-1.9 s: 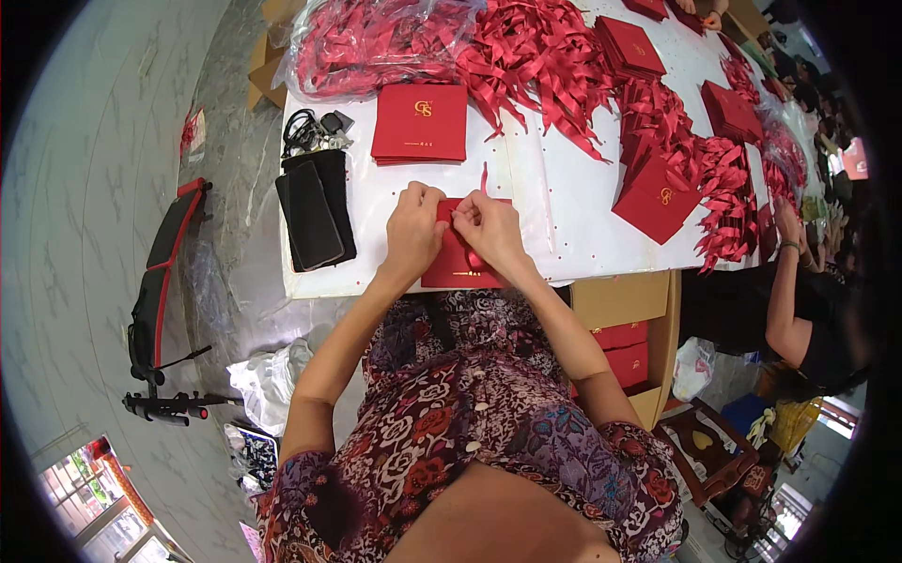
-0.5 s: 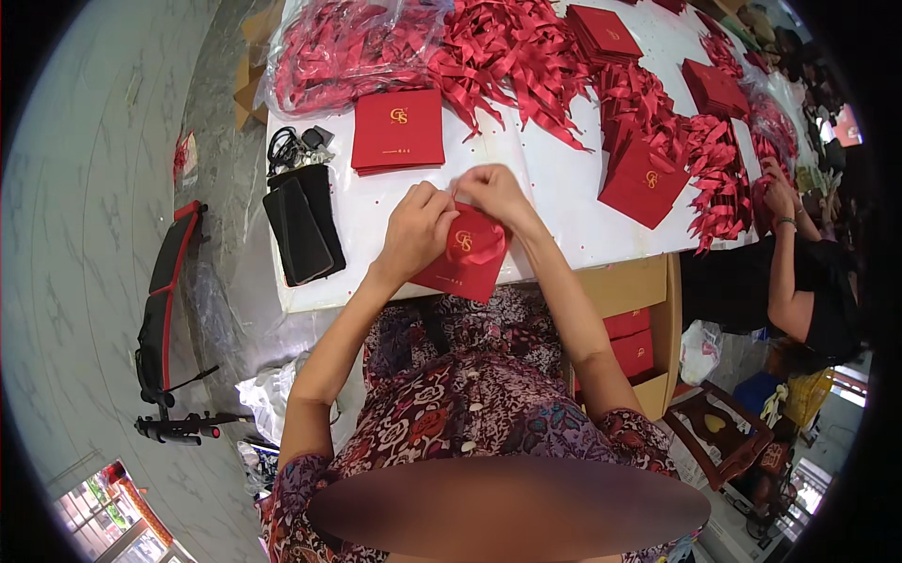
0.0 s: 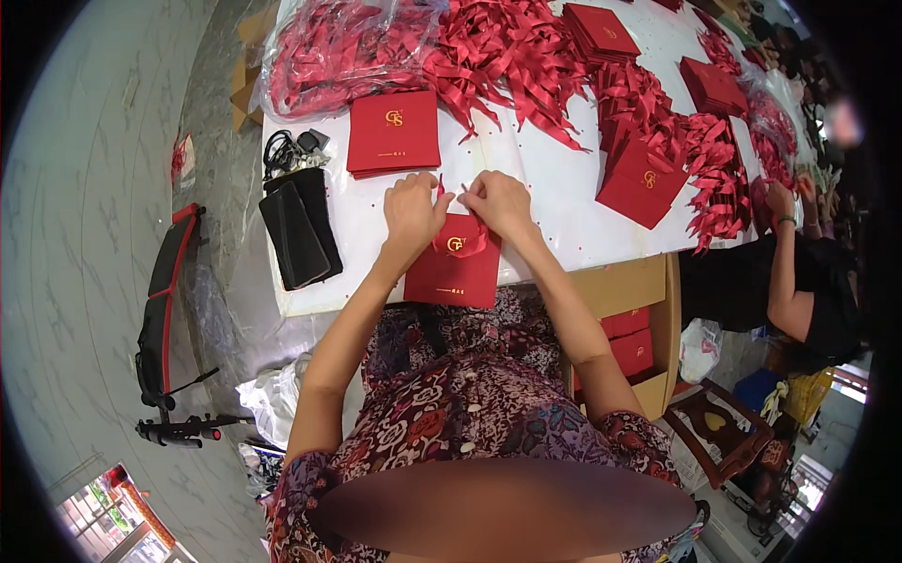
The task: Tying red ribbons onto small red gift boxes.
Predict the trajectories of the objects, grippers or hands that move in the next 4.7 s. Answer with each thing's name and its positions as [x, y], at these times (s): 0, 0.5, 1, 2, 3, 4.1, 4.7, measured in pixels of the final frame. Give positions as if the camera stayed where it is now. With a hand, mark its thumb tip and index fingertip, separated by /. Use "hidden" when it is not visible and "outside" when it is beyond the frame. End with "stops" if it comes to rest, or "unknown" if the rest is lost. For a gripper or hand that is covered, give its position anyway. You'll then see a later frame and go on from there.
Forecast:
red paper gift bag with gold logo: [454, 260] [464, 256] [445, 202] [449, 248] [448, 254] [431, 245] [431, 252]
red satin ribbon: [462, 252] [472, 246] [471, 194] [443, 175] [434, 182] [450, 181] [439, 175]
red satin ribbon: hidden hidden hidden hidden [533, 260] [513, 270] [466, 203]
left hand: [447, 193]/[433, 187] [455, 192]/[449, 189] [444, 224]/[428, 198] [457, 243]/[450, 206] [455, 222]/[457, 214] [457, 225]/[467, 222] [439, 208]/[428, 200]
right hand: [460, 195]/[478, 197] [461, 186]/[462, 185] [505, 147]/[496, 152] [514, 140]/[516, 137] [467, 218]/[476, 217] [467, 216]/[467, 225] [483, 210]/[491, 196]

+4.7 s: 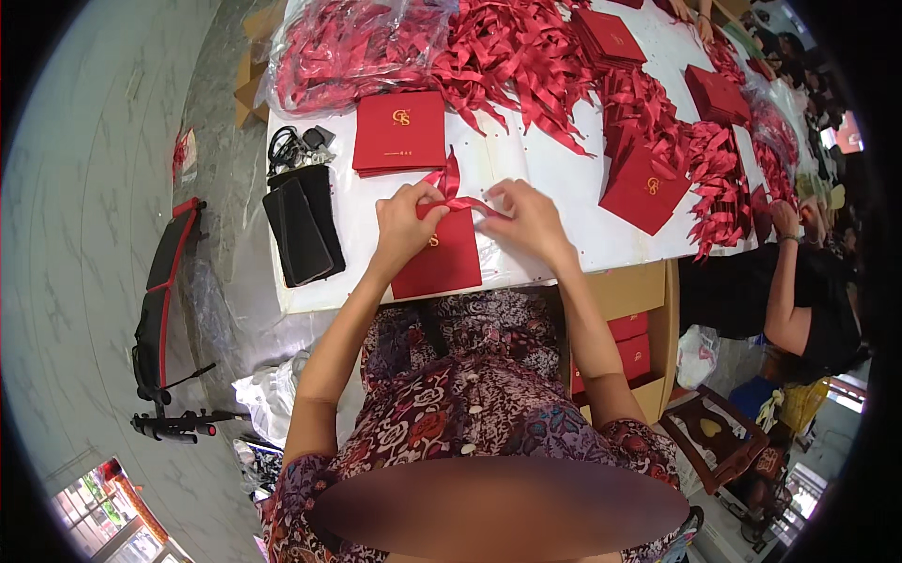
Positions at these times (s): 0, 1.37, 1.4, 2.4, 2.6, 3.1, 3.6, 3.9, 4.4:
red paper gift bag with gold logo: [435, 252] [436, 251] [437, 252] [463, 243] [471, 252] [463, 262] [466, 263] [464, 265] [473, 257]
red satin ribbon: [447, 175] [432, 184] [432, 184] [446, 179] [455, 183] [467, 189] [468, 196] [475, 193] hidden
red satin ribbon: [472, 204] [444, 250] [443, 252] [451, 253] [461, 238] [468, 259] [476, 255] [474, 250] [482, 244]
left hand: [446, 208]/[435, 200] [406, 229]/[404, 202] [410, 231]/[408, 205] [439, 220]/[432, 211] [446, 221]/[445, 213] [456, 230]/[455, 223] [452, 223]/[446, 213] [456, 198]/[446, 186] [475, 189]/[476, 186]
right hand: [490, 212]/[497, 198] [441, 214]/[444, 217] [437, 220]/[443, 223] [445, 227]/[454, 229] [465, 200]/[470, 197] [461, 218]/[461, 224] [481, 168]/[480, 176] [491, 185]/[506, 192] [486, 185]/[488, 188]

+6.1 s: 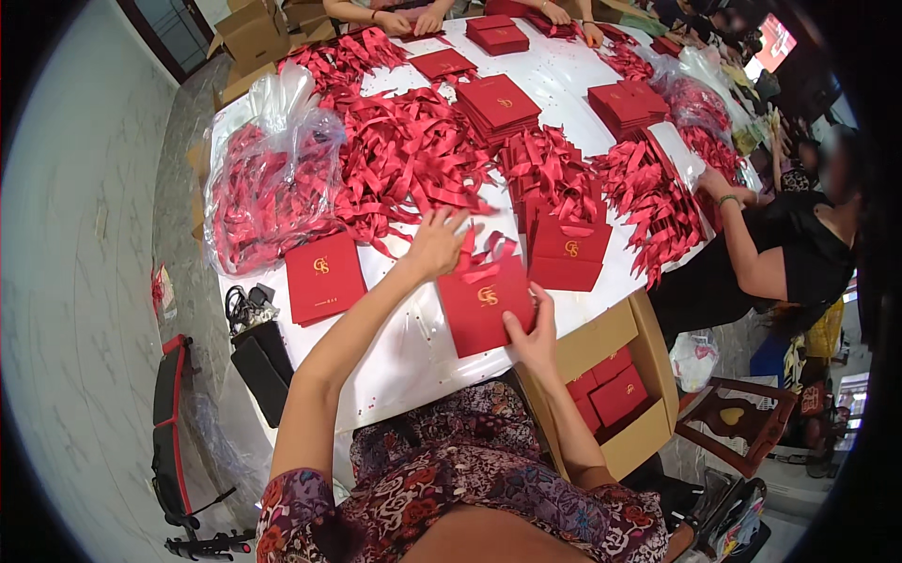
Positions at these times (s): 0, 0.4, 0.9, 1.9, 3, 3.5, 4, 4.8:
red paper gift bag with gold logo: [486, 305] [472, 276] [473, 207] [470, 215] stops
red paper gift bag with gold logo: [324, 276] [324, 276] [324, 276] [395, 348] [410, 350] [410, 358] [405, 364] [398, 382]
red satin ribbon: [469, 246] [457, 223] hidden hidden hidden hidden hidden hidden
red satin ribbon: [481, 273] [465, 245] [462, 178] stops
red satin ribbon: hidden hidden hidden [405, 269] [425, 327] [483, 334] [484, 340] [443, 350]
left hand: [460, 248]/[475, 228] [409, 198]/[409, 184] [399, 230]/[400, 202] [410, 370]/[412, 345] [407, 335]/[390, 306] [410, 336]/[399, 316] [408, 339]/[409, 322] [423, 356]/[416, 348]
right hand: [511, 315]/[532, 283] [446, 309]/[468, 270] [449, 228]/[467, 196] [438, 310]/[438, 303] [431, 337]/[427, 331] [421, 318]/[424, 313] [417, 324]/[423, 317] [419, 306]/[420, 309]

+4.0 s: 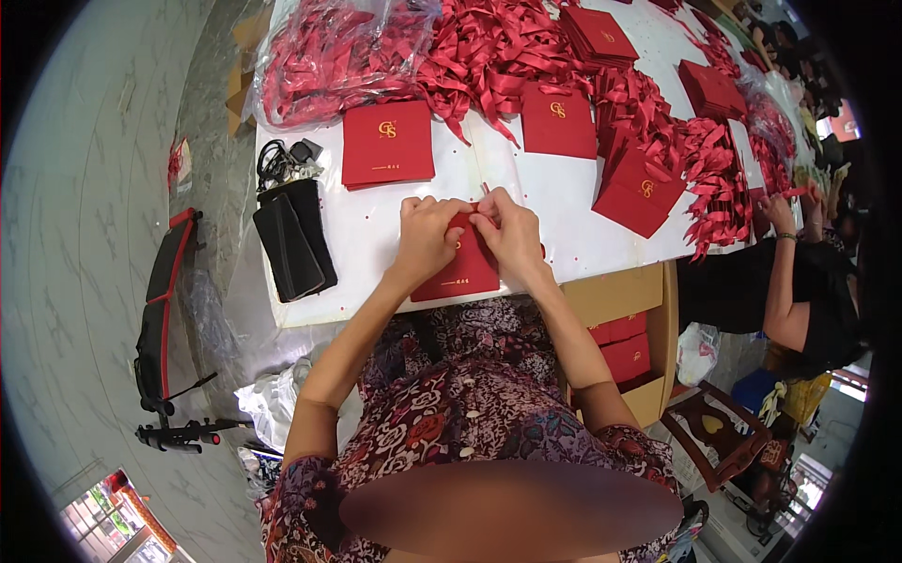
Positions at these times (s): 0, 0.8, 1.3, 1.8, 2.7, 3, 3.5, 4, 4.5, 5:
red paper gift bag with gold logo: [454, 253] [446, 270] [455, 268] [459, 273] [467, 278] [464, 279] [462, 283] [463, 279] [459, 228] [437, 242]
red satin ribbon: [540, 251] [496, 251] [487, 229] [457, 211] [472, 261] [483, 262] [476, 265] [480, 266] [494, 220] [473, 184]
left hand: [459, 229]/[468, 210] [475, 249]/[472, 238] [467, 235]/[455, 212] [440, 252]/[437, 225] [454, 244]/[448, 234] [456, 245]/[456, 238] [445, 231]/[436, 226] [451, 217]/[446, 217] [435, 235]/[427, 208] [426, 275]/[428, 244]
right hand: [474, 216]/[482, 210] [479, 197]/[478, 203] [488, 187]/[492, 185] [453, 240]/[456, 238] [462, 225]/[466, 227] [459, 231]/[460, 238] [457, 213]/[471, 210] [459, 214]/[464, 215] [499, 170]/[493, 174] [488, 150]/[486, 153]

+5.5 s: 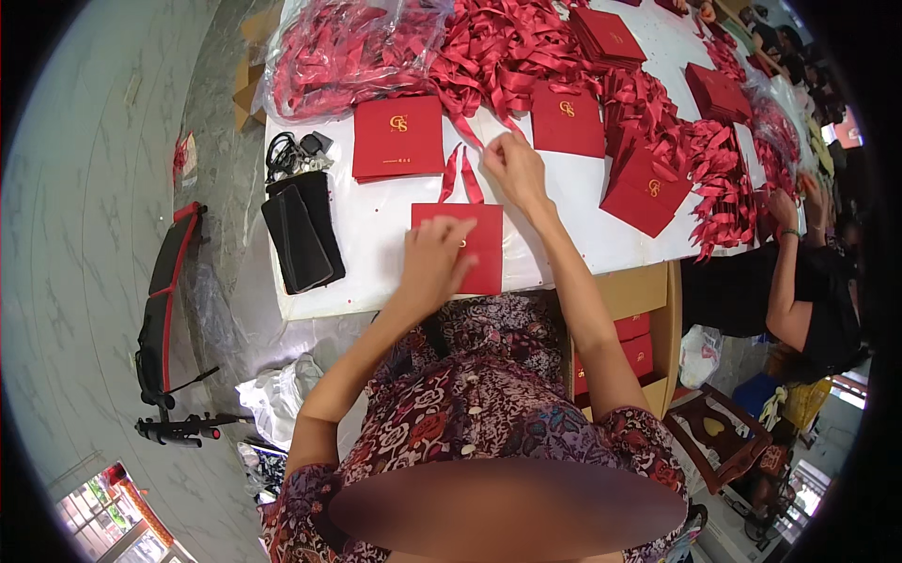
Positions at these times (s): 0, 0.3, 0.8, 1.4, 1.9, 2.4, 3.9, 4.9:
red satin ribbon: [452, 175] [452, 175] [452, 175] [464, 179] [465, 184] [478, 192] [454, 172] [450, 174]
red satin ribbon: [465, 129] [459, 151] [491, 148] [531, 206] [533, 207] [514, 263] [502, 204] [463, 240]
left hand: [473, 263]/[473, 221] [475, 201]/[476, 188] [470, 217]/[466, 197] [467, 229]/[466, 208] [466, 232]/[473, 214] [466, 230]/[482, 223] [456, 202]/[455, 207] [450, 221]/[449, 215]
right hand: [490, 153]/[495, 153] [485, 206]/[491, 201] [559, 200]/[560, 194] [486, 221]/[494, 217] [479, 221]/[489, 215] [490, 219]/[486, 219] [513, 209]/[512, 199] [459, 202]/[455, 202]

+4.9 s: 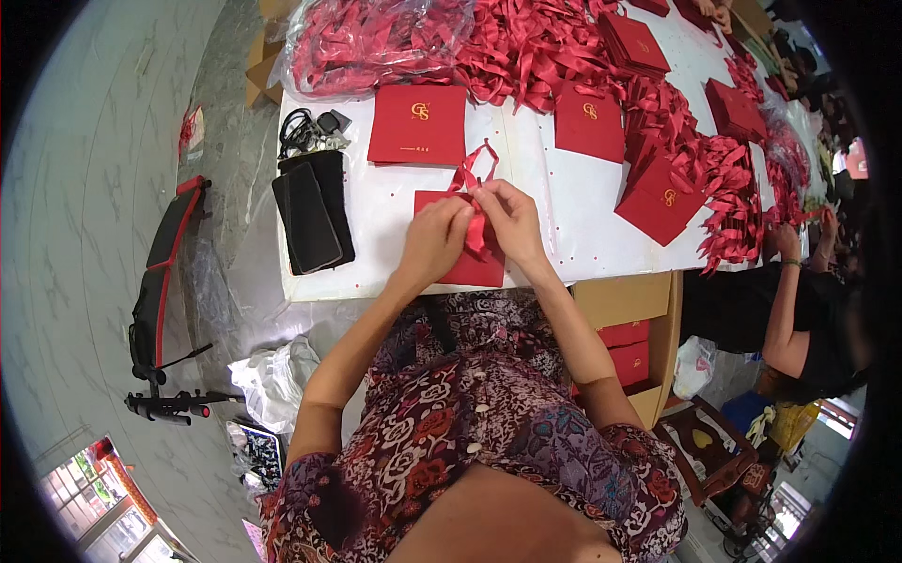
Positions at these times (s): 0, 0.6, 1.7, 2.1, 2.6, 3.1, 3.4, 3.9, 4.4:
red paper gift bag with gold logo: [459, 242] [463, 248] [475, 263] [472, 263] [467, 264] [474, 249] [488, 227] [490, 247] [492, 235]
red satin ribbon: [469, 165] [471, 170] [476, 180] [473, 199] [468, 192] [485, 177] [495, 162] [501, 172] [499, 173]
red satin ribbon: [476, 232] [456, 261] [477, 282] [489, 264] [480, 259] [487, 243] [500, 219] [503, 207] [504, 199]
left hand: [466, 213]/[464, 206] [434, 216]/[437, 200] [467, 226]/[465, 219] [467, 227]/[465, 220] [469, 191]/[459, 185] [475, 192]/[468, 177] [475, 210]/[462, 177] [477, 229]/[467, 199] [482, 218]/[478, 187]
right hand: [475, 193]/[471, 194] [454, 217]/[463, 221] [475, 214]/[470, 218] [475, 183]/[473, 189] [480, 194]/[494, 194] [493, 174]/[492, 179] [520, 152]/[516, 158] [535, 146]/[529, 148] [528, 167]/[532, 175]

